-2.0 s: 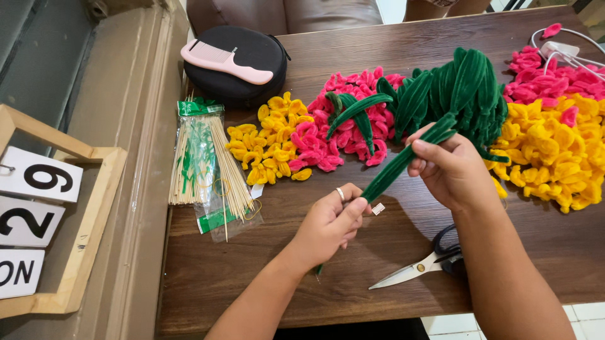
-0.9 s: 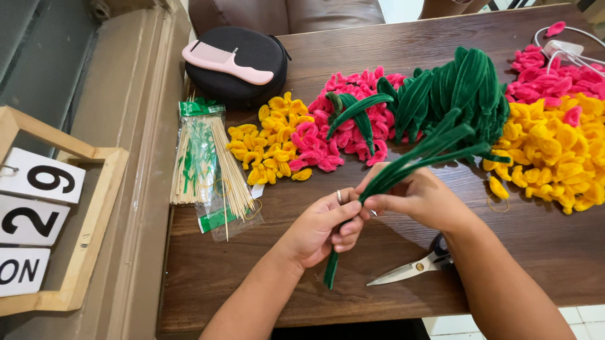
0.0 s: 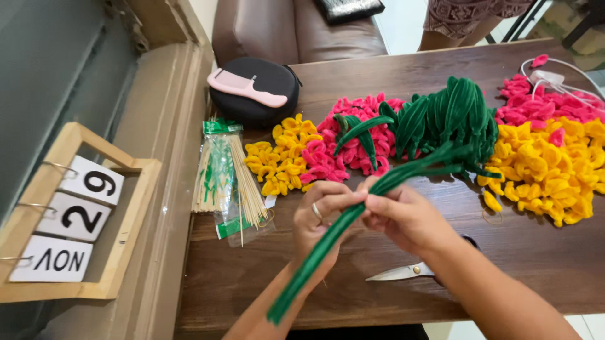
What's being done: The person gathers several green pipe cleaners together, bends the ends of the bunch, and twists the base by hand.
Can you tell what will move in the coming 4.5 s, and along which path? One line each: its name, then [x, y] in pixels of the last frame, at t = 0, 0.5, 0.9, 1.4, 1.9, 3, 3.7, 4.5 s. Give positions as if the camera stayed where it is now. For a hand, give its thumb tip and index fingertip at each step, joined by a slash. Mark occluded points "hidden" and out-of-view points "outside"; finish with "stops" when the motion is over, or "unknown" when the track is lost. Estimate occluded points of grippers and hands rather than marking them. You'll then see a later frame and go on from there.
bunch of green pipe cleaners: [373, 192] [313, 236] [369, 308] [392, 296] [399, 305] outside outside outside
left hand: [369, 210]/[362, 192] [310, 239]/[317, 232] [377, 315]/[381, 312] [385, 314]/[386, 319] [381, 319]/[386, 324] [371, 339]/outside outside outside
right hand: [366, 198]/[361, 197] [321, 302]/[325, 296] [395, 316]/[386, 300] [396, 291]/[392, 288] [400, 302]/[399, 306] outside outside outside

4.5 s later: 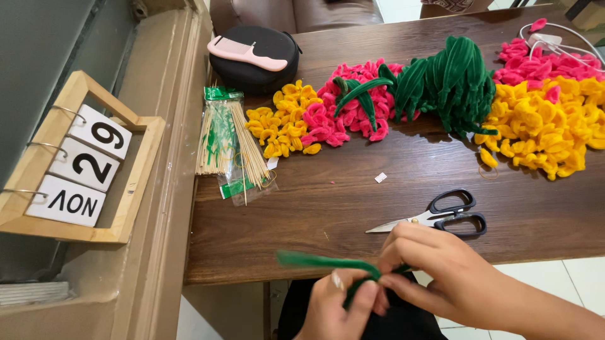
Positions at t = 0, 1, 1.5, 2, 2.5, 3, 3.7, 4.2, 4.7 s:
bunch of green pipe cleaners: [371, 272] [367, 250] [355, 248] [373, 236] [377, 235] [398, 237] [405, 216] [378, 248] [367, 239]
left hand: [371, 282]/[375, 279] [377, 284]/[382, 266] [354, 256]/[352, 251] [359, 251]/[354, 257] [366, 258]/[358, 250] [370, 269]/[364, 274] [377, 285]/[366, 256] [366, 268]/[365, 272] [362, 262]/[363, 259]
right hand: [384, 278]/[387, 277] [381, 247]/[386, 254] [374, 257]/[378, 262] [365, 263]/[371, 266] [375, 256]/[376, 259] [386, 262]/[387, 259] [392, 241]/[407, 236] [377, 272]/[393, 263] [367, 276]/[378, 251]

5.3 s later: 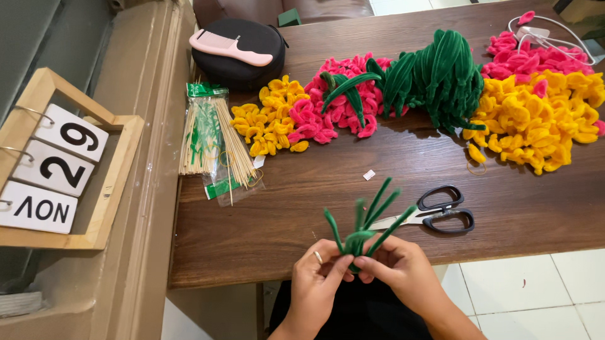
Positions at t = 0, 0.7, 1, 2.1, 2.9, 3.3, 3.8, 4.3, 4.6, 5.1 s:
bunch of green pipe cleaners: [359, 236] [360, 233] [369, 238] [376, 241] [382, 244] [376, 255] [371, 261] [367, 268] [318, 242] [320, 236]
left hand: [350, 257]/[352, 256] [350, 253]/[352, 259] [353, 262]/[350, 268] [355, 265]/[363, 261] [363, 283]/[375, 289] [369, 293]/[383, 296] [371, 283]/[379, 303] [371, 285]/[383, 292] [330, 247]/[346, 259] [332, 239]/[351, 248]
right hand: [356, 263]/[362, 260] [355, 264]/[367, 252] [365, 256]/[362, 237] [366, 248]/[359, 244] [372, 251]/[367, 250] [361, 271]/[361, 267] [358, 272]/[360, 272] [361, 266]/[367, 264] [371, 250]/[373, 244] [355, 272]/[357, 283]

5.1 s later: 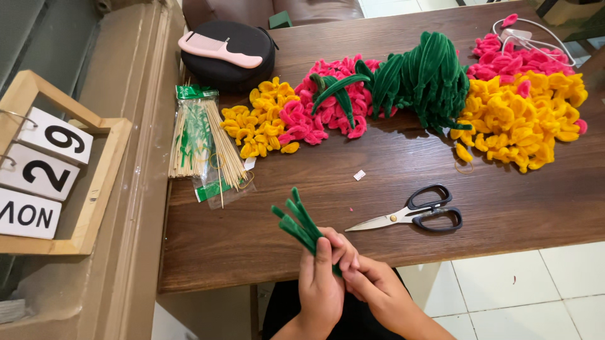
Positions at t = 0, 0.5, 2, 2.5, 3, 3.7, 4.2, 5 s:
bunch of green pipe cleaners: [310, 236] [308, 241] [316, 287] [321, 291] [345, 272] [338, 268] [337, 269] [324, 253]
left hand: [321, 239]/[340, 247] [302, 219]/[318, 234] [263, 213]/[278, 239] [279, 226]/[294, 248] [261, 220]/[317, 196] [325, 233]/[335, 252] [312, 209]/[322, 219] [342, 244]/[367, 250]
right hand: [345, 271]/[348, 282] [344, 292]/[350, 307] unknown

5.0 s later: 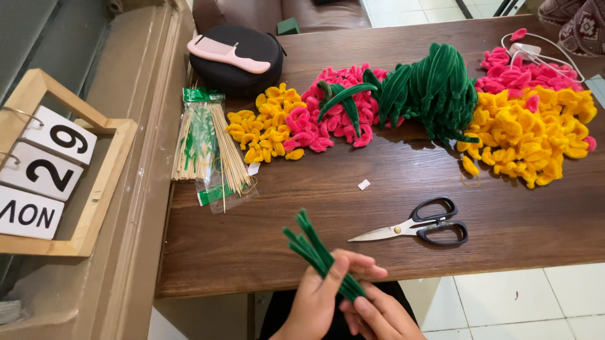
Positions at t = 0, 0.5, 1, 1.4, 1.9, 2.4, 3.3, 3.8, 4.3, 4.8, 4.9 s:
bunch of green pipe cleaners: [326, 264] [323, 254] [331, 275] [370, 242] [338, 254] [353, 263] [353, 264] [356, 262] [363, 269] [372, 262] [368, 265]
left hand: [345, 257]/[370, 264] [327, 237]/[336, 255] [296, 204]/[309, 214] [354, 265]/[362, 240] [340, 273]/[357, 270] [352, 277]/[366, 259] [348, 276]/[364, 259] [356, 280]/[371, 278] [353, 277]/[371, 283] [353, 285]/[359, 280] [359, 289]/[362, 292]
right hand: [355, 300]/[339, 307] [352, 293]/[355, 323] [356, 312]/outside [370, 287]/[354, 312] [368, 292]/[363, 262] [360, 273]/[361, 267] [366, 256]/[360, 238] [362, 265]/[362, 262] [361, 268]/[363, 268] [358, 268]/[354, 271] [357, 270]/[352, 271]

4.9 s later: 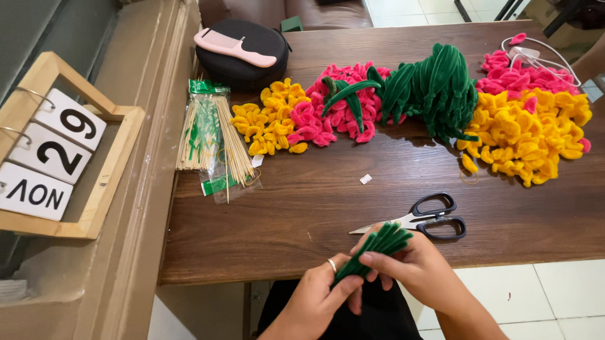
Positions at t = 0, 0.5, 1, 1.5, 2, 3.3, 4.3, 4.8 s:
bunch of green pipe cleaners: [371, 253] [373, 265] [387, 267] [368, 285] [370, 269] [347, 259] [352, 266] [351, 259]
left hand: [361, 276]/[364, 280] [365, 291]/[375, 292] [373, 325]/[383, 314] [371, 306]/[385, 320] [365, 294]/[372, 311] [349, 269]/[363, 266] [342, 270]/[366, 272] [348, 271]/[357, 289]
right hand: [360, 257]/[355, 258] [361, 261]/[359, 262] [372, 247]/[377, 255] [349, 276]/[359, 277] [351, 266]/[359, 269] [349, 263]/[355, 254] [352, 262]/[356, 261] [344, 268]/[337, 250]

